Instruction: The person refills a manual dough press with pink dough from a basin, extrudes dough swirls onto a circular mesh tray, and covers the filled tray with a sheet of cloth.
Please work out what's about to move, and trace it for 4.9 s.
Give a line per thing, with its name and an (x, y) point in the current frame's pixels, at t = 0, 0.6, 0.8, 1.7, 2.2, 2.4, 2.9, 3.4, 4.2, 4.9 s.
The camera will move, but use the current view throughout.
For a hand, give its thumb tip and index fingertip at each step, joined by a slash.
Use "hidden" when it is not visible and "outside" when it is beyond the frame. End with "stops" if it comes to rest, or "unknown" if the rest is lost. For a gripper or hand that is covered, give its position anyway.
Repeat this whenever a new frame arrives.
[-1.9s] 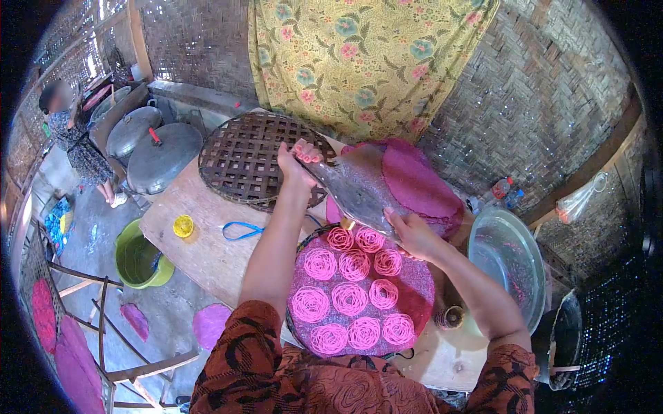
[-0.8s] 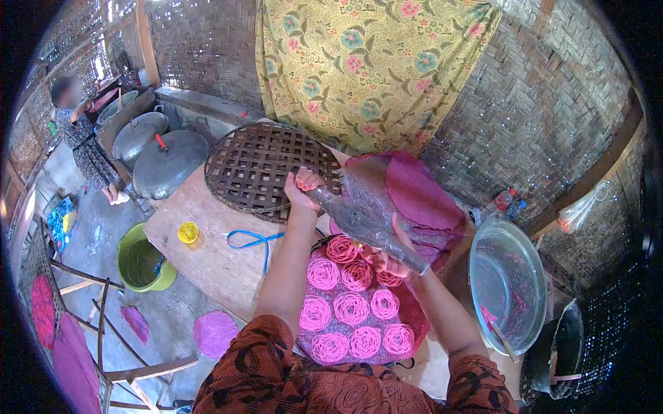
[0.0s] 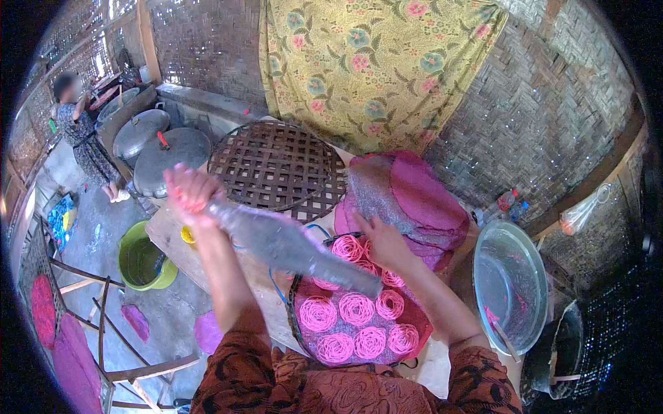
wooden press half with brass cylinder: (280, 252) (303, 348) (309, 371) (369, 317) (404, 315) (380, 313) (509, 266) (535, 296) (550, 262) (527, 250)
wooden press half with plunger: (282, 241) (309, 346) (321, 378) (570, 359) (481, 281) (441, 287) (529, 220) (527, 280) (536, 269) (524, 273)
flat wooden spatula: (502, 336) (502, 336) (502, 336) (502, 336) (503, 338) (501, 325) (540, 307) (540, 311) (538, 286) (506, 330)
left hand: (167, 168)/(176, 192) (321, 374)/(322, 339) (342, 386)/(353, 368) (391, 338)/(394, 317) (436, 313)/(425, 255) (402, 332)/(383, 258) (505, 285)/(512, 256) (535, 294)/(543, 282) (558, 252)/(554, 247) (536, 255)/(534, 235)
right hand: (366, 246)/(359, 215) (367, 371)/(369, 332) (385, 372)/(377, 344) unknown

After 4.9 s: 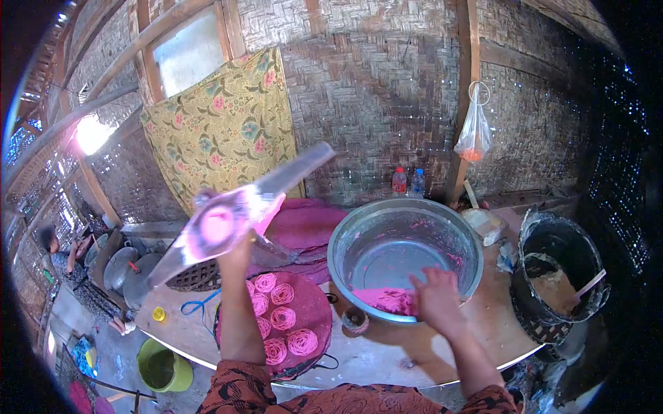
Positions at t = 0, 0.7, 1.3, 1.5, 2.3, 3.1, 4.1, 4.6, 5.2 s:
wooden press half with brass cylinder: (220, 225) (179, 302) (294, 317) (290, 322) (285, 289) (285, 287) (273, 289) (280, 275) (286, 274)
wooden press half with plunger: (261, 240) (262, 328) (375, 285) (334, 290) (295, 263) (287, 270) (275, 271) (282, 261) (288, 262)
flat wooden spatula: (410, 298) (433, 261) stops
left hand: (252, 223)/(242, 211) (187, 304)/(186, 291) (298, 324)/(298, 314) (320, 337)/(319, 326) (219, 241)/(241, 229) (224, 255)/(236, 251) (210, 258)/(223, 257) (224, 251)/(233, 248) (231, 253)/(238, 254)
right hand: (414, 301)/(412, 283) (366, 299)/(358, 277) (386, 285)/(362, 296) (338, 328)/(352, 266) (333, 262)/(333, 304) (312, 267)/(334, 297) (303, 266)/(313, 292) (298, 254)/(321, 279) (302, 255)/(328, 274)

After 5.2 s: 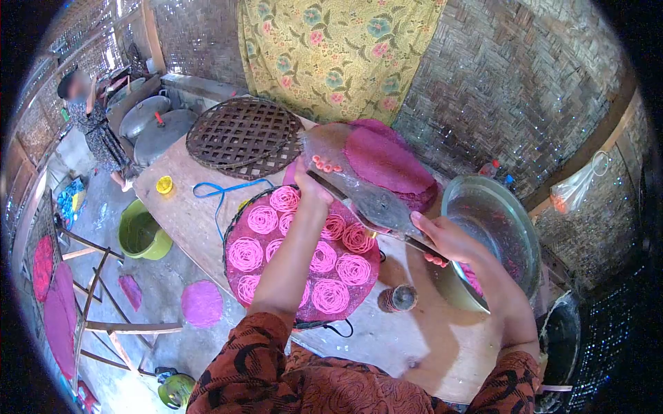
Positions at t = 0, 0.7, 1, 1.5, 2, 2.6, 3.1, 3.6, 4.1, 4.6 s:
wooden press half with brass cylinder: (370, 220) (469, 196) (524, 238) (528, 246) (534, 248) (537, 248) (536, 249) (538, 251) stops
wooden press half with plunger: (380, 207) (499, 194) (543, 246) (544, 255) (549, 257) (553, 256) (551, 257) (552, 260) (555, 262) (557, 264)
gray translucent mesh sheet: (326, 145) (326, 145) (326, 145) (340, 154) (373, 143) (334, 91) (407, 100) (388, 165) (379, 169) (379, 169)
round red mesh cloth: hidden hidden hidden hidden (364, 147) (364, 147) (364, 147) (364, 147) (356, 134) (350, 140)
left hand: (300, 154)/(312, 160) (363, 124)/(370, 126) (365, 171)/(363, 160) (314, 151)/(301, 145) (349, 116)/(349, 100) (331, 62)/(331, 56) (391, 66)/(385, 43) (345, 150)/(345, 136) (316, 137)/(315, 133) (320, 134)/(317, 129)
right hand: (413, 215)/(425, 252) (509, 256)/(472, 252) (537, 292)/(510, 281) (534, 297)/(513, 286) (536, 296)/(516, 285) (537, 297)/(518, 285) (536, 296)/(516, 284) (536, 299)/(519, 287) stops

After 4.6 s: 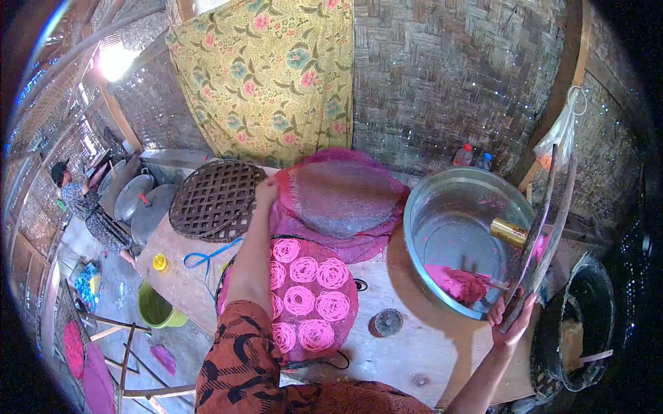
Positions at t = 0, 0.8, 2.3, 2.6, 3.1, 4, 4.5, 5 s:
wooden press half with brass cylinder: (529, 239) (529, 237) (531, 241) (531, 239) (531, 242) (530, 242) (413, 287) (220, 346)
wooden press half with plunger: (552, 243) (549, 244) (553, 246) (552, 245) (551, 248) (556, 242) (443, 281) (232, 334)
gray translucent mesh sheet: (342, 197) (342, 197) (342, 197) (306, 206) (354, 139) (336, 198) stops
round red mesh cloth: (287, 188) (203, 162) (295, 301) stops
left hand: (277, 182)/(274, 177) (208, 125)/(226, 107) (255, 240)/(247, 224) (264, 209)/(258, 218) (307, 104)/(307, 99) (194, 267)/(193, 259) (186, 315)/(182, 292) (149, 249)/(168, 272)
right hand: (537, 295)/(511, 284) (535, 294)/(512, 284) (537, 296)/(513, 282) (536, 297)/(516, 284) (539, 297)/(510, 284) (536, 295)/(515, 278) (450, 346)/(417, 337) (277, 351)/(267, 367)

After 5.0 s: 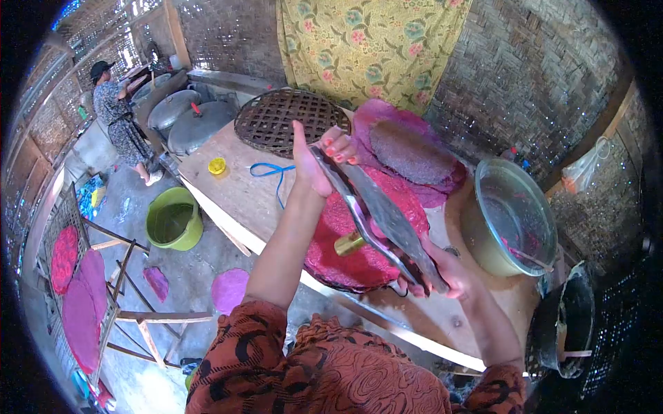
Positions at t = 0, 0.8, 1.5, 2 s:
wooden press half with brass cylinder: (365, 230) (324, 221) (315, 221) (309, 231)
wooden press half with plunger: (388, 215) (338, 209) (326, 211) (319, 222)
left hand: (294, 122)/(324, 147) (274, 143)/(286, 158) (268, 142)/(280, 161) (254, 154)/(267, 171)
right hand: (429, 233)/(396, 259) (368, 218)/(373, 265) (355, 227)/(359, 265) (346, 231)/(351, 265)

